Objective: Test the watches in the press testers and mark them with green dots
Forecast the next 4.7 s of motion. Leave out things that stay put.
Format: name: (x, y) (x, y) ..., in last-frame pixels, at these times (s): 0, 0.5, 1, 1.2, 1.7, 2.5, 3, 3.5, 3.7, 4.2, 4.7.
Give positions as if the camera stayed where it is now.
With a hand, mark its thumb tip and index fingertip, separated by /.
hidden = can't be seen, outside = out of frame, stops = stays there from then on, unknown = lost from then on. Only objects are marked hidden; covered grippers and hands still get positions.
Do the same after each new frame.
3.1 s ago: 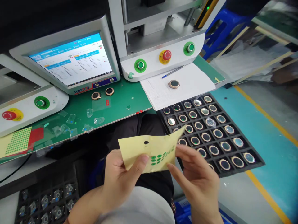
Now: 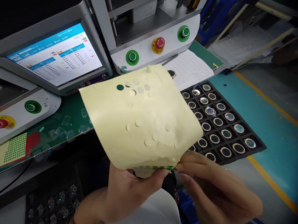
yellow sheet of green dot stickers: (142, 121) (108, 118) (139, 89) (149, 102) (152, 105) (145, 136) (144, 137) (143, 136) (144, 138) (148, 135) (149, 132)
right hand: (180, 169)/(174, 170) (173, 166)/(169, 169) (174, 165)/(169, 169) (171, 164)/(169, 170) (174, 166)/(170, 169) (174, 173)/(167, 169) (172, 166)/(169, 167) (172, 164)/(167, 166) (172, 163)/(166, 166) (173, 162)/(167, 164) (172, 164)/(164, 164)

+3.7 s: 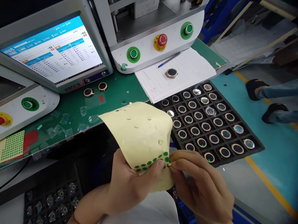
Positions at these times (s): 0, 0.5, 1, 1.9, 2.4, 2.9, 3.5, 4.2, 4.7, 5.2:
yellow sheet of green dot stickers: (145, 138) (149, 135) (151, 132) (156, 142) (162, 144) (160, 148) (161, 148) (164, 150) (159, 149) (150, 143)
left hand: (164, 158)/(167, 147) (165, 155)/(166, 147) (169, 163)/(172, 157) (169, 170)/(172, 155) (173, 170)/(176, 147) (173, 166)/(172, 150) (172, 163)/(173, 156) (172, 174)/(173, 173) (165, 162)/(169, 160) (157, 149)/(154, 146)
right hand: (173, 164)/(168, 168) (174, 163)/(168, 165) (173, 165)/(165, 165) (188, 179)/(166, 176) (182, 189)/(170, 180) unknown

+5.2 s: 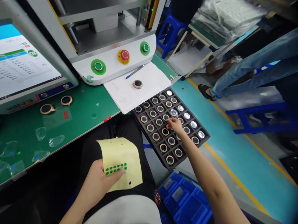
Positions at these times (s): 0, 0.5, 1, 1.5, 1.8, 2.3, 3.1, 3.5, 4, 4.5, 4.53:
yellow sheet of green dot stickers: (122, 162) (126, 158) (121, 168) (118, 165) (124, 157) (130, 162) (116, 155) (119, 154) (118, 161) (116, 159) (116, 159)
left hand: (129, 168)/(126, 163) (134, 166)/(132, 160) (127, 190)/(125, 165) (123, 191)/(124, 185) (127, 194)/(127, 186) (129, 198)/(129, 183) (115, 161)/(109, 156) (118, 158)/(114, 153) (114, 169)/(115, 169) (115, 178)/(118, 177) (115, 178)/(118, 177)
right hand: (165, 118)/(165, 118) (164, 117)/(165, 117) (164, 117)/(165, 119) (131, 189)/(126, 198) (135, 195)/(129, 199) (138, 198)/(132, 200) (175, 126)/(175, 126) (174, 122)/(175, 122) (130, 176)/(127, 180) (123, 179)/(118, 186) (123, 179)/(118, 186)

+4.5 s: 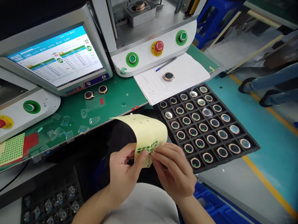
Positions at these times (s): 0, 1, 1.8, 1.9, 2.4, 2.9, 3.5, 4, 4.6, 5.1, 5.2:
yellow sheet of green dot stickers: (148, 136) (153, 133) (153, 136) (156, 135) (162, 137) (159, 135) (159, 136) (163, 142) (163, 140) (167, 147) (167, 146)
left hand: (147, 150)/(149, 151) (151, 153)/(151, 160) (148, 136)/(145, 137) (152, 136)/(148, 139) (158, 136)/(156, 142) (154, 140)/(152, 156) (161, 153)/(172, 158) (160, 155)/(161, 164) (159, 156)/(159, 166) (160, 155)/(164, 157) (160, 152)/(163, 153)
right hand: (153, 154)/(150, 156) (158, 155)/(157, 160) (222, 134)/(220, 135) (220, 137)/(219, 137) (219, 134)/(218, 135) (159, 148)/(158, 148) (161, 151)/(159, 153) (164, 154)/(161, 155) (163, 156)/(160, 157) (179, 158)/(174, 160) (200, 147)/(198, 150)

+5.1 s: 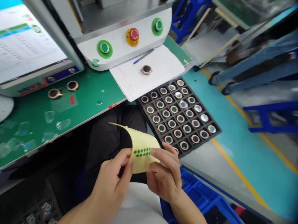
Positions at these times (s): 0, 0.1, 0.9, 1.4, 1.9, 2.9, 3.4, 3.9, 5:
yellow sheet of green dot stickers: (142, 149) (143, 148) (150, 143) (150, 149) (137, 146) (142, 141) (140, 140) (143, 152) (142, 149)
left hand: (134, 160)/(139, 160) (134, 156)/(139, 156) (142, 147)/(144, 147) (142, 155)/(145, 161) (137, 167)/(146, 168) (134, 147)/(137, 147) (132, 145)/(135, 144) (134, 150)/(136, 160) (132, 153)/(135, 160)
right hand: (153, 160)/(148, 162) (174, 143)/(172, 145) (201, 135)/(204, 135) (166, 150)/(165, 148) (148, 161)/(145, 165) (211, 125)/(210, 126) (209, 130)/(210, 131) (148, 148)/(147, 147) unknown

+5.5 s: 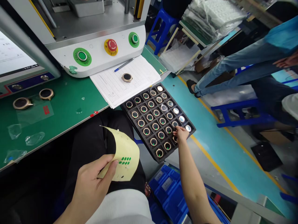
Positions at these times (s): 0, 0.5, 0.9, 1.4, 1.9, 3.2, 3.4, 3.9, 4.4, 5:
yellow sheet of green dot stickers: (124, 156) (121, 162) (115, 153) (115, 160) (118, 164) (113, 168) (113, 179) (114, 176) (121, 161) (120, 150)
left hand: (115, 160)/(117, 165) (109, 162)/(115, 165) (107, 177)/(110, 160) (107, 180)/(110, 167) (108, 168)/(109, 161) (114, 170)/(111, 187) (114, 177)/(110, 197) (114, 178)/(106, 201) (112, 163)/(106, 181) (114, 151)/(108, 166)
right hand: (177, 122)/(177, 123) (139, 152)/(140, 150) (118, 169)/(113, 173) (120, 175)/(115, 178) (136, 153)/(134, 156) (122, 171)/(116, 176) (122, 176)/(117, 185) (124, 187)/(117, 193) (165, 105)/(164, 106) (164, 106)/(165, 107)

